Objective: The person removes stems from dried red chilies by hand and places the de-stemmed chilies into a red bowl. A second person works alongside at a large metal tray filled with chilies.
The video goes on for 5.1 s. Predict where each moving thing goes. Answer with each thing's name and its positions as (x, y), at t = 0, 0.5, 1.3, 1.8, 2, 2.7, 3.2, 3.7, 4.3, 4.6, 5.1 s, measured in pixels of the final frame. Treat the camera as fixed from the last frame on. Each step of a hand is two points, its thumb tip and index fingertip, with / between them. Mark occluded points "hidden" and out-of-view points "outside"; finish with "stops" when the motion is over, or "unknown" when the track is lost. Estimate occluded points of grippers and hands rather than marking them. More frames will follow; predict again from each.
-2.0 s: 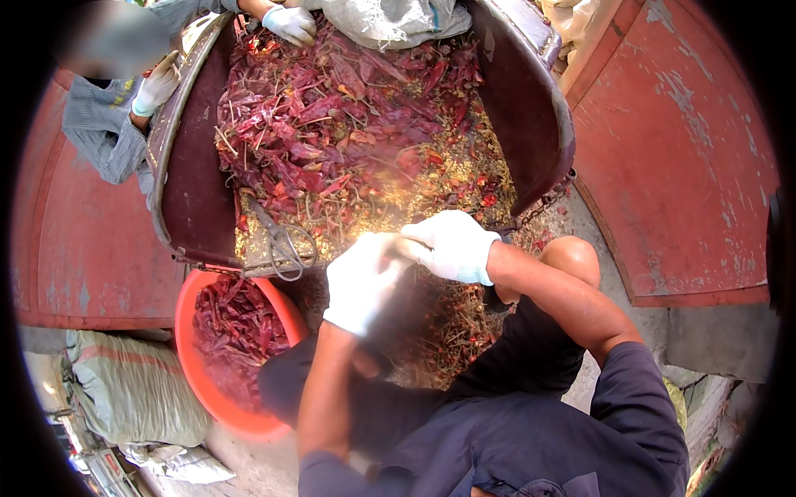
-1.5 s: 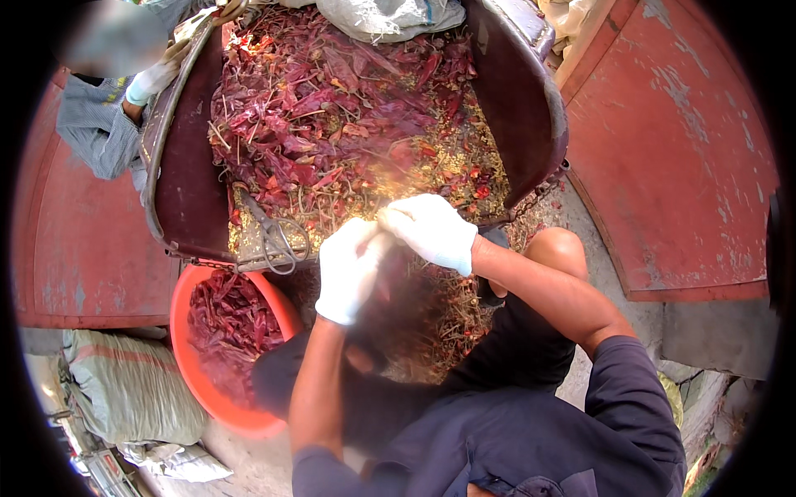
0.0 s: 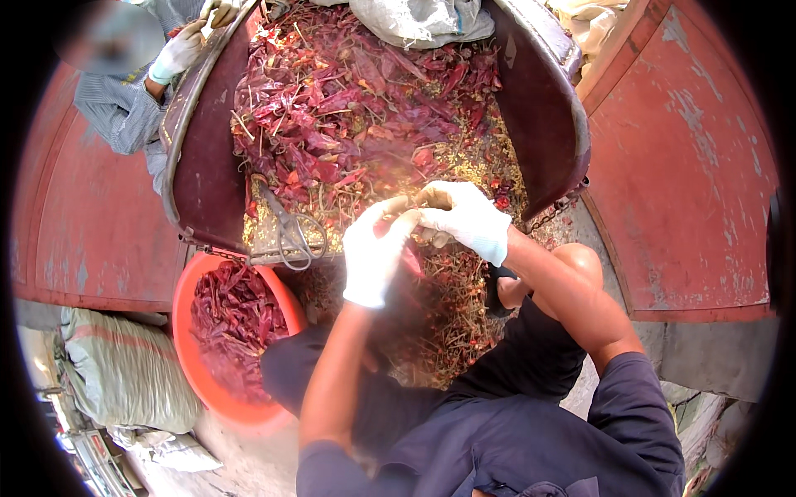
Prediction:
bunch of dried red chilies: (407, 260) (405, 254) (393, 277) (389, 277) (390, 267) (384, 276) (388, 271) (389, 265) (379, 265) (380, 265) (396, 270)
long dry chili stem: hidden hidden hidden (404, 141) (391, 163) hidden hidden hidden hidden hidden hidden
left hand: (409, 216)/(401, 202) (407, 240)/(403, 234) (378, 223)/(390, 225) (382, 217)/(385, 209) (379, 209)/(379, 200) (366, 208)/(373, 206) (377, 205)/(381, 201) (381, 209)/(375, 198) (358, 208)/(367, 215) (363, 205)/(364, 203) (386, 208)/(385, 216)
right hand: (417, 214)/(412, 213) (409, 230)/(419, 228) (414, 164)/(419, 153) (441, 159)/(446, 156) (451, 186)/(451, 181) (425, 171)/(425, 161) (431, 175)/(431, 169) (402, 215)/(400, 205) (420, 184)/(427, 180) (427, 181)/(434, 180) (416, 173)/(414, 163)

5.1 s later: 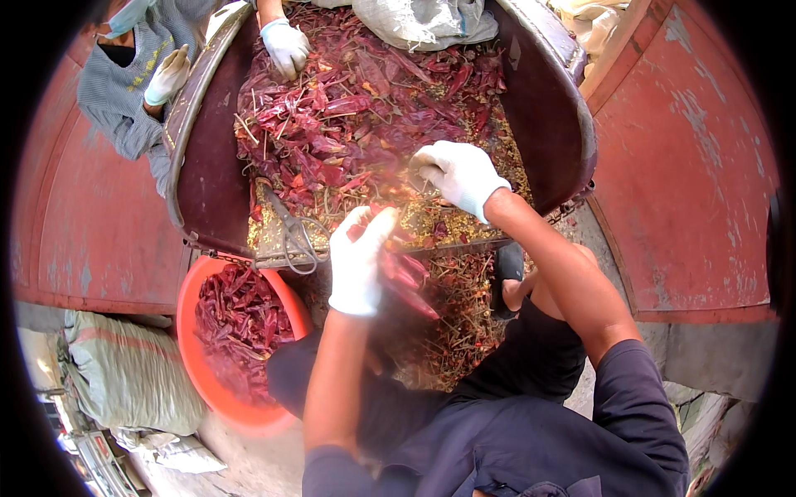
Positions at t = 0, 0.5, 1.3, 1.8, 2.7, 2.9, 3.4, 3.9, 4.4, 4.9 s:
bunch of dried red chilies: (400, 275) (393, 280) (387, 275) (384, 277) (385, 282) (384, 282) (390, 271) (392, 275) hidden hidden
dark red dried chili: hidden hidden hidden hidden hidden hidden (381, 197) (390, 236) hidden hidden
left hand: (390, 213)/(390, 221) (387, 229)/(385, 216) (374, 218)/(374, 217) (373, 223)/(369, 213) (372, 226)/(372, 224) (373, 233)/(371, 223) (381, 214)/(365, 195) (384, 224)/(380, 211) (211, 323)/(178, 308) (407, 221)/(408, 205)
right hand: (420, 177)/(418, 166) (434, 166)/(434, 157) (391, 181)/(392, 172) (420, 174)/(423, 168) (413, 161)/(410, 154) (421, 158)/(417, 155) (424, 221)/(413, 218) (418, 245)/(411, 242) (400, 299)/(392, 303) (407, 367)/(407, 353)

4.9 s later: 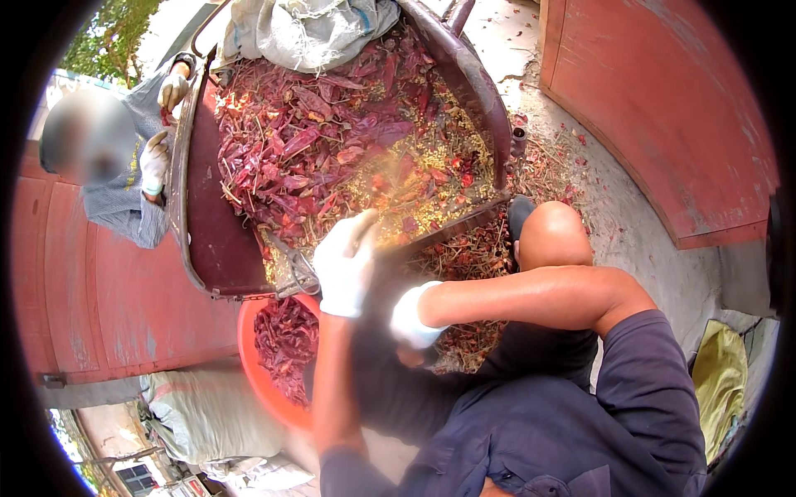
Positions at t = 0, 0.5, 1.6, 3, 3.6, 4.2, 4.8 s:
handful of dried red chilies: hidden hidden hidden hidden hidden (419, 241) (416, 271)
left hand: (373, 228)/(370, 213) (404, 173)/(398, 166) (345, 280)/(338, 274) (379, 225)/(391, 214) (408, 166)/(396, 167) (363, 227)/(363, 222) (395, 200)/(383, 200)
right hand: (418, 356)/(421, 342) (406, 330)/(393, 319) (360, 266)/(371, 261) (408, 336)/(400, 343) (403, 339)/(403, 341) (401, 208)/(389, 229) (392, 248)/(391, 267)

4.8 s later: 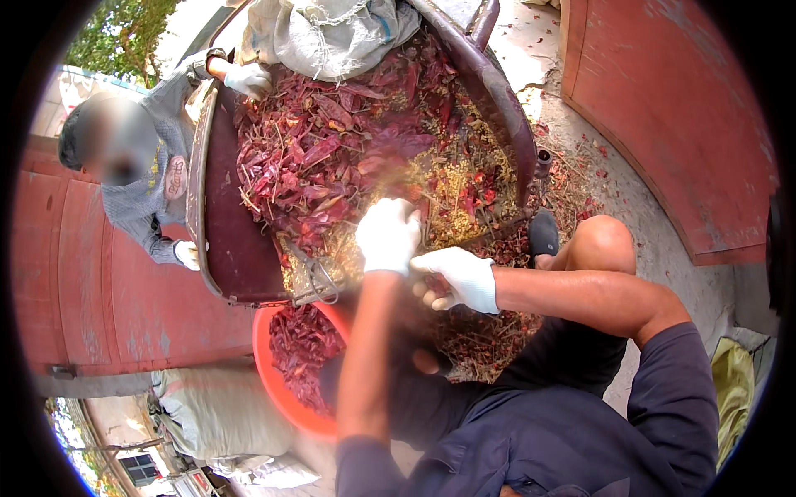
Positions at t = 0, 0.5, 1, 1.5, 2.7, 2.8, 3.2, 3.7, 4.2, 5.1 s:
handful of dried red chilies: (437, 285) (434, 289) (432, 272) (436, 253) (423, 261) (422, 263) (435, 233) (418, 246) (416, 272) (423, 304)
left hand: (418, 211)/(406, 210) (413, 212)/(395, 202) (365, 212)/(369, 212) (342, 234)/(340, 228) (351, 205)/(343, 195) (372, 196)/(365, 189) (389, 227)/(381, 216) (383, 254)/(383, 245) (377, 264)/(375, 247) (366, 263)/(371, 258)
right hand: (414, 260)/(412, 279) (407, 267)/(406, 287) (408, 249)/(401, 265) (425, 216)/(412, 239) (406, 228)/(400, 253) (403, 231)/(399, 254) (417, 194)/(410, 215) (408, 219)/(408, 227) (403, 249)/(403, 264) (387, 289)/(392, 280)

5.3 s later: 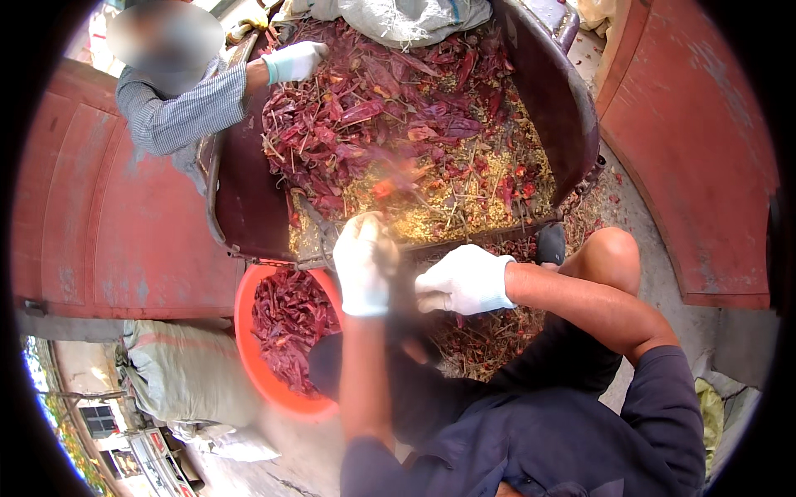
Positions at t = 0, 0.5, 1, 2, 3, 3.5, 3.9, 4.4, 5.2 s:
handful of dried red chilies: (455, 313) (423, 307) (446, 229) (455, 263) (442, 227) (443, 264) (452, 230) (448, 219) (456, 216)
orange-red dried chili: (384, 188) (384, 188) (384, 188) (384, 188) (413, 180) (417, 249) (440, 203) (436, 187) (447, 201)
left hand: (366, 213)/(379, 220) (400, 188)/(399, 176) (411, 222)/(415, 207) (416, 231)/(422, 240) (399, 210)/(395, 205) (397, 181)/(390, 170) (404, 173)/(395, 172) (401, 172)/(400, 172) (428, 221)/(421, 214)
right hand: (426, 308)/(430, 298) (403, 277)/(395, 274) (437, 194)/(425, 204) (441, 260)/(442, 255) (426, 210)/(430, 217) (427, 255)/(419, 240) (435, 228)/(438, 228) (439, 202)/(435, 206) (442, 209)/(441, 205)

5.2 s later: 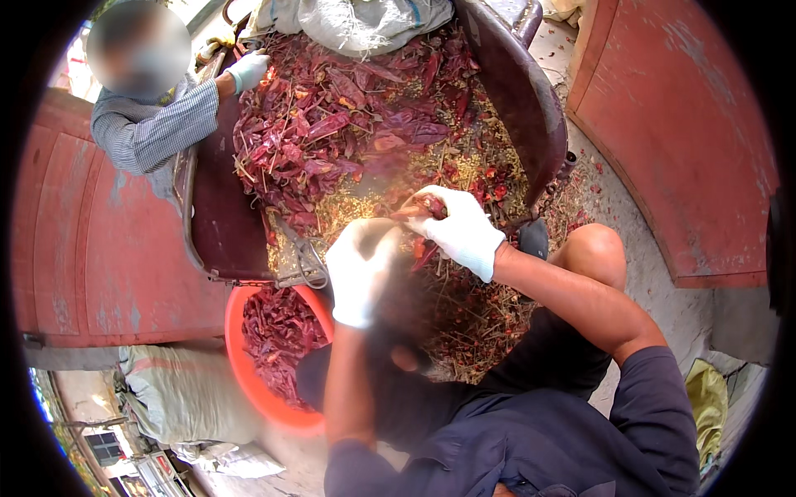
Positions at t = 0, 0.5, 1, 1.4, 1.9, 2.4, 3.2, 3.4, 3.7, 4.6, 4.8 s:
handful of dried red chilies: (423, 226) (424, 242) (416, 299) (414, 289) (413, 247) (406, 274) (422, 223) (418, 223) (417, 227) (409, 263) (407, 263)
orange-red dried chili: (412, 212) (411, 231) (401, 291) (391, 276) (404, 223) (389, 259) (407, 198) (406, 202) (405, 209) (394, 252) (388, 253)
left hand: (395, 233)/(388, 227) (382, 231)/(392, 234) (362, 206)/(356, 205) (357, 215)/(354, 214) (384, 244)/(378, 239) (382, 170)/(369, 166) (371, 215)/(369, 205) (385, 226)/(381, 210) (395, 237)/(390, 224) (356, 186)/(357, 185) (367, 170)/(358, 164)
right hand: (407, 220)/(407, 215) (402, 243)/(405, 233) (398, 308)/(388, 303) (389, 299)/(404, 298) (392, 237)/(394, 243) (391, 279)/(393, 276) (402, 219)/(402, 218) (395, 219)/(397, 218) (401, 228)/(405, 228) (383, 278)/(399, 267) (383, 279)/(397, 269)

